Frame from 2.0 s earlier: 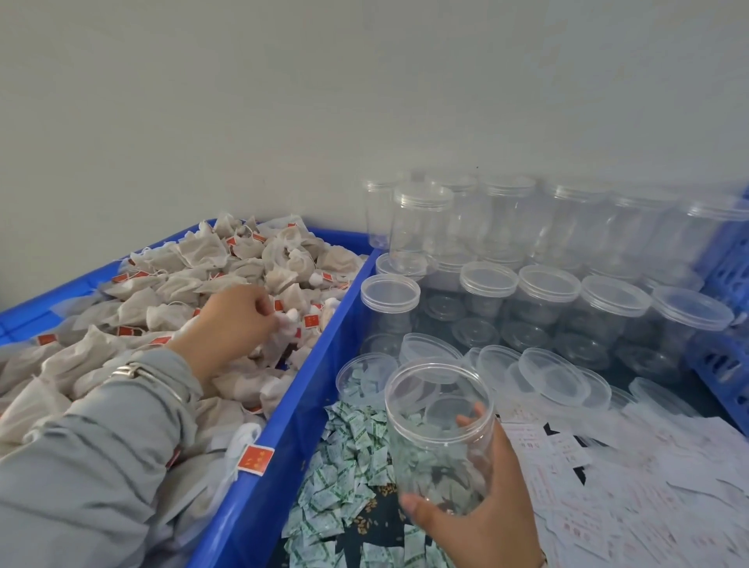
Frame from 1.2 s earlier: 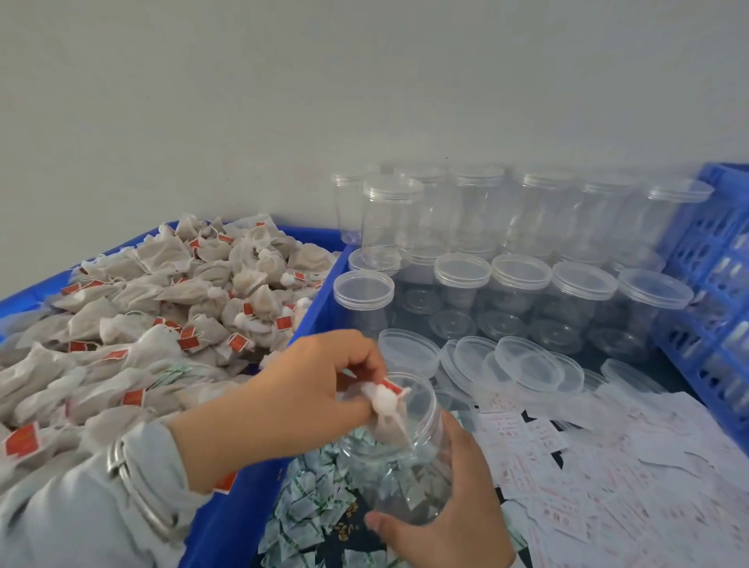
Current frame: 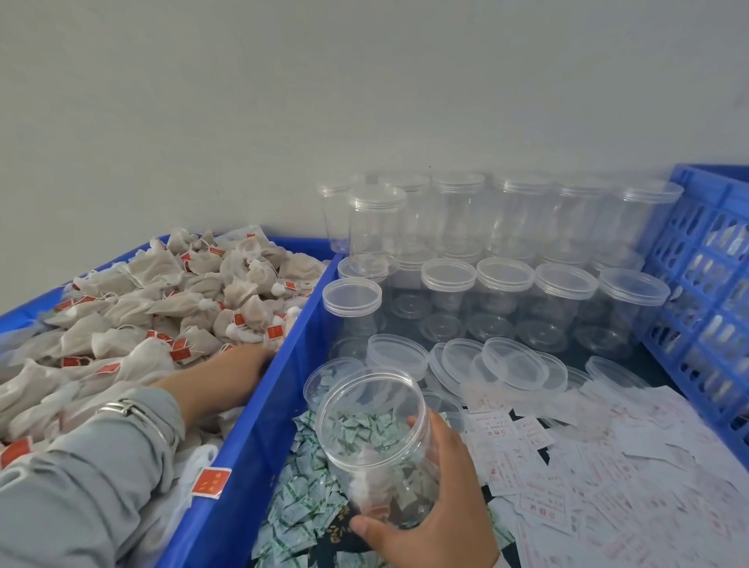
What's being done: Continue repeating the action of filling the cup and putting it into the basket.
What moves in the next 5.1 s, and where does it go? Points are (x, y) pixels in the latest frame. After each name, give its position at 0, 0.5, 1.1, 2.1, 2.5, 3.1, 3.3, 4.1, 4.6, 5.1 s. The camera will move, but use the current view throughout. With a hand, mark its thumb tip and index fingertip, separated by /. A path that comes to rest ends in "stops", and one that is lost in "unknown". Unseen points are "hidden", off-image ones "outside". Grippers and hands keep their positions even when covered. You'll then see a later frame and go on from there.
white tea bag with red tag: hidden (262, 339) (340, 337) (412, 481) (413, 481) (412, 483) (412, 482) (407, 485) (412, 490) hidden
white tea bag with red tag: hidden hidden hidden hidden hidden hidden (256, 355) (347, 342) (384, 458) (384, 462)
left hand: (272, 368)/(285, 358) (257, 337)/(252, 345) (325, 354)/(356, 309) (251, 334)/(253, 315) (260, 387)/(269, 379) (258, 380)/(259, 387) (256, 364)/(250, 366) (347, 359)/(355, 329) (382, 394)/(382, 367) (265, 304)/(266, 304)
right hand: (335, 548)/(404, 399) (345, 546)/(407, 404) (346, 527)/(409, 402) (342, 539)/(404, 401) (341, 538)/(404, 400) (351, 528)/(401, 416) (351, 529)/(400, 412) (347, 535)/(399, 411) (344, 527)/(396, 404) (340, 547)/(399, 407)

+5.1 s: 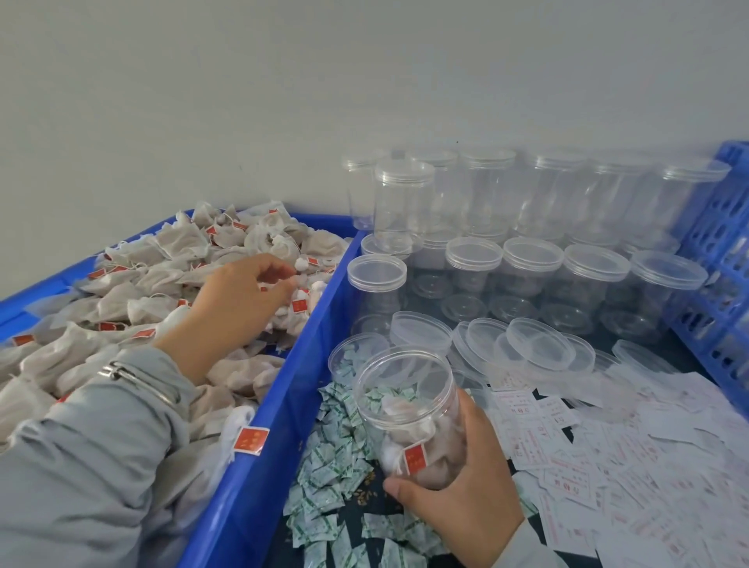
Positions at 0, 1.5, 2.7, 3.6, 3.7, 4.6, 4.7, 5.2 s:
white tea bag with red tag: hidden (260, 348) (417, 431) (421, 439) stops
white tea bag with red tag: hidden hidden hidden hidden hidden (274, 298) (281, 292) (375, 344)
left hand: (295, 275)/(296, 275) (272, 358)/(272, 348) (419, 401)/(425, 404) (281, 363)/(293, 358) (276, 372)/(291, 362) (265, 281)/(258, 299) (271, 271)/(270, 287) (360, 330)/(382, 331)
right hand: (372, 507)/(427, 379) (371, 501)/(420, 381) (373, 500)/(412, 387) (374, 503)/(421, 379) stops

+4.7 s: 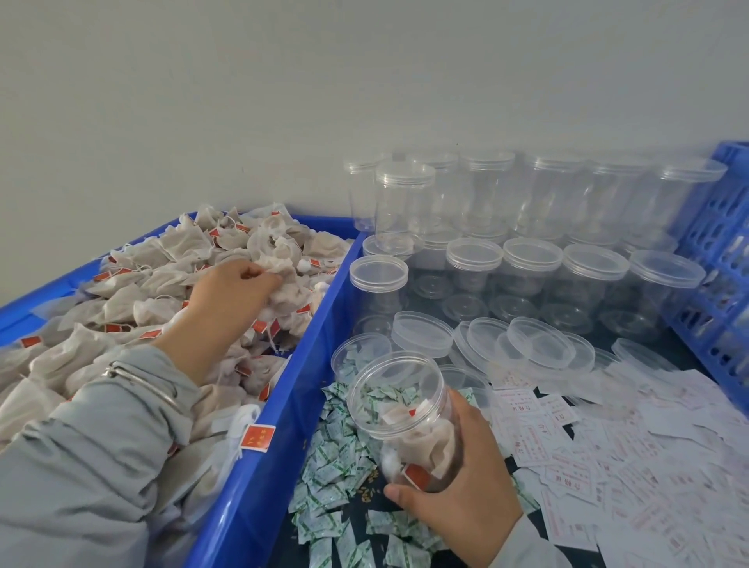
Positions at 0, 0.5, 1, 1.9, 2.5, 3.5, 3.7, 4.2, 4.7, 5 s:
clear plastic cup: (407, 422) (408, 422) (414, 423) (426, 415) (404, 380) (404, 386) stops
white tea bag with red tag: (421, 438) (423, 441) (434, 450) hidden hidden hidden hidden hidden hidden hidden
white tea bag with red tag: (284, 293) (379, 342) (402, 398) (406, 404) (389, 363) (388, 367) (390, 369) (392, 372) (392, 367) (391, 365)
small green and white sachet: hidden hidden hidden hidden hidden (496, 408) (517, 378) (420, 342) (430, 370) (428, 372)
white paper slip with red print: hidden hidden hidden hidden hidden hidden hidden hidden (559, 410) (541, 410)
left hand: (275, 272)/(274, 288) (363, 329)/(386, 329) (396, 383)/(404, 375) (434, 458)/(449, 350) (431, 400)/(412, 316) (430, 410)/(414, 317) (431, 416)/(419, 320) (434, 427)/(422, 324) (433, 416)/(419, 321) (433, 415)/(418, 317)
right hand: (378, 504)/(426, 378) (378, 501)/(422, 381) (380, 498)/(428, 380) (375, 499)/(423, 377) (530, 428)/(518, 395) (499, 406)/(501, 413) (523, 388)/(521, 393) (445, 340)/(439, 332) (545, 414)/(540, 398) (505, 441)/(532, 407)

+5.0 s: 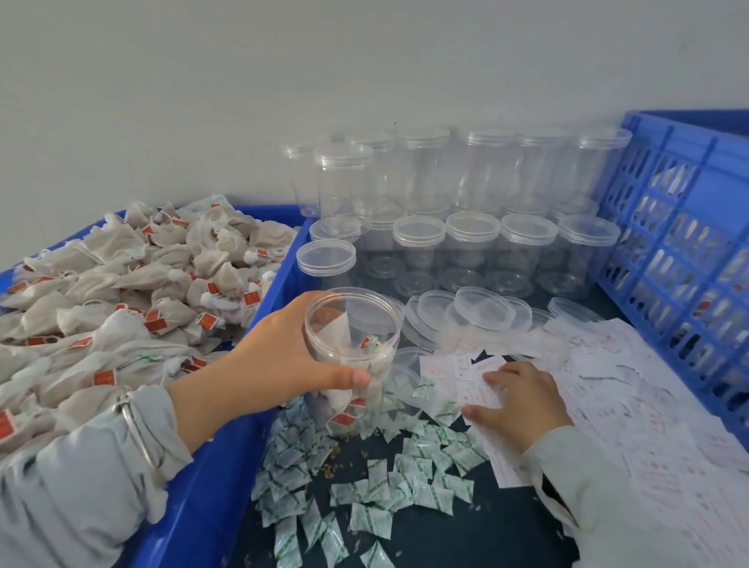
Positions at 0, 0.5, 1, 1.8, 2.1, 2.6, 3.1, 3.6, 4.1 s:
clear plastic cup: (350, 361) (353, 363) (350, 365) (345, 361) (350, 354) (390, 341) outside outside outside
white tea bag with red tag: (335, 342) (336, 344) (334, 344) (335, 344) (334, 334) (379, 309) outside outside hidden
white paper slip with red print: (488, 370) (486, 370) (483, 331) (356, 339) hidden hidden hidden hidden hidden
left hand: (375, 383)/(360, 294) (375, 384)/(361, 298) (373, 388)/(358, 297) (376, 393)/(360, 297) (380, 393)/(365, 282) (422, 359)/(394, 266) outside outside outside
right hand: (457, 403)/(481, 369) (479, 383)/(483, 388) (499, 328)/(494, 329) (364, 315)/(373, 304) (362, 378)/(364, 350) (410, 354)/(416, 327) outside outside outside

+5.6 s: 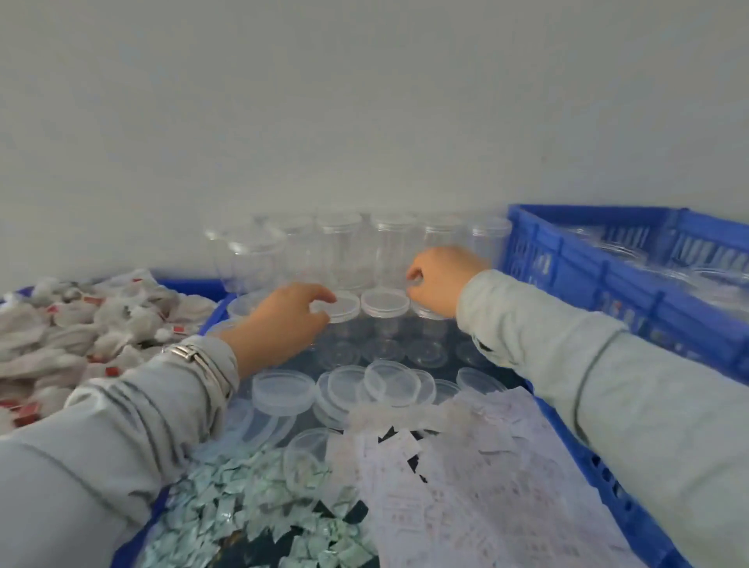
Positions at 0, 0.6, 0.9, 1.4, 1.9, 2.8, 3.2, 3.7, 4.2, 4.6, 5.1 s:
clear plastic cup: (384, 333) (382, 329) (382, 322) (295, 382) (294, 457) (333, 430) (372, 406) (344, 427) (404, 392) (373, 405) (340, 422)
clear round plastic lid: (385, 302) (380, 299) (380, 292) (269, 355) (264, 425) (262, 438) (324, 401) (276, 433) (230, 410) (279, 380) (279, 380)
left hand: (323, 314)/(338, 299) (256, 356)/(269, 347) (254, 358)/(267, 347) (301, 381)/(283, 303) (273, 480)/(266, 369) (270, 400)/(271, 414) (244, 387)/(248, 415) (288, 450)/(276, 383) (230, 373)/(257, 427) (229, 397)/(236, 374) (138, 356)/(146, 324)
right hand: (410, 283)/(408, 282) (358, 319)/(389, 276) (357, 313)/(396, 271) (254, 424)/(261, 297) (242, 517)/(277, 409) (308, 450)/(330, 396) (351, 448)/(383, 386) (321, 463)/(339, 396) (379, 436)/(426, 377) (341, 450)/(391, 383) (299, 479)/(357, 394)

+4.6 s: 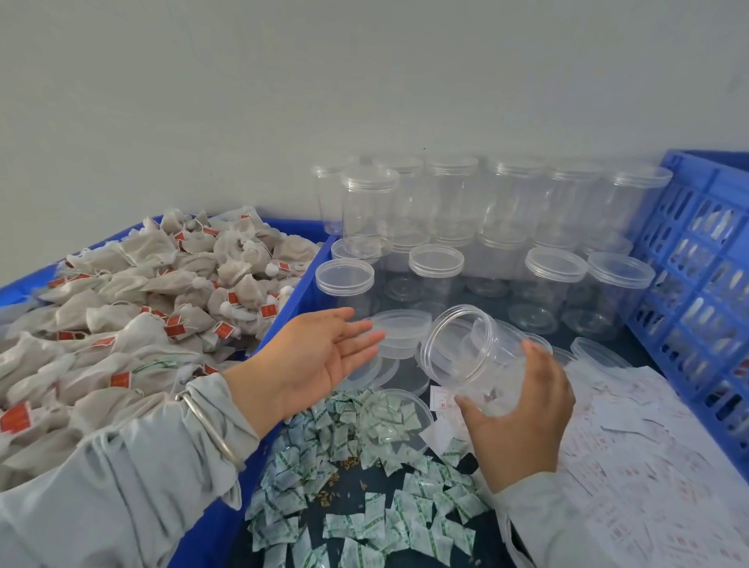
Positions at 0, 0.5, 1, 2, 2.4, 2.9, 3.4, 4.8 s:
clear plastic cup: (487, 361) (452, 372) (354, 410) (335, 423) stops
white tea bag with red tag: hidden hidden hidden (229, 311) (247, 288) (325, 374) (342, 437) (336, 439)
left hand: (356, 331)/(355, 311) (272, 281)/(281, 250) (217, 334)/(225, 318) (206, 285)/(216, 287) (207, 236)/(205, 234) (310, 312)/(304, 312) (272, 295)/(272, 305) (166, 243)/(164, 281)
right hand: (454, 400)/(521, 340) (416, 420)/(482, 346) (305, 498)/(359, 379) (287, 510)/(347, 392) (291, 505)/(347, 394) (289, 501)/(347, 391) (298, 505)/(357, 384) (299, 503)/(355, 385)

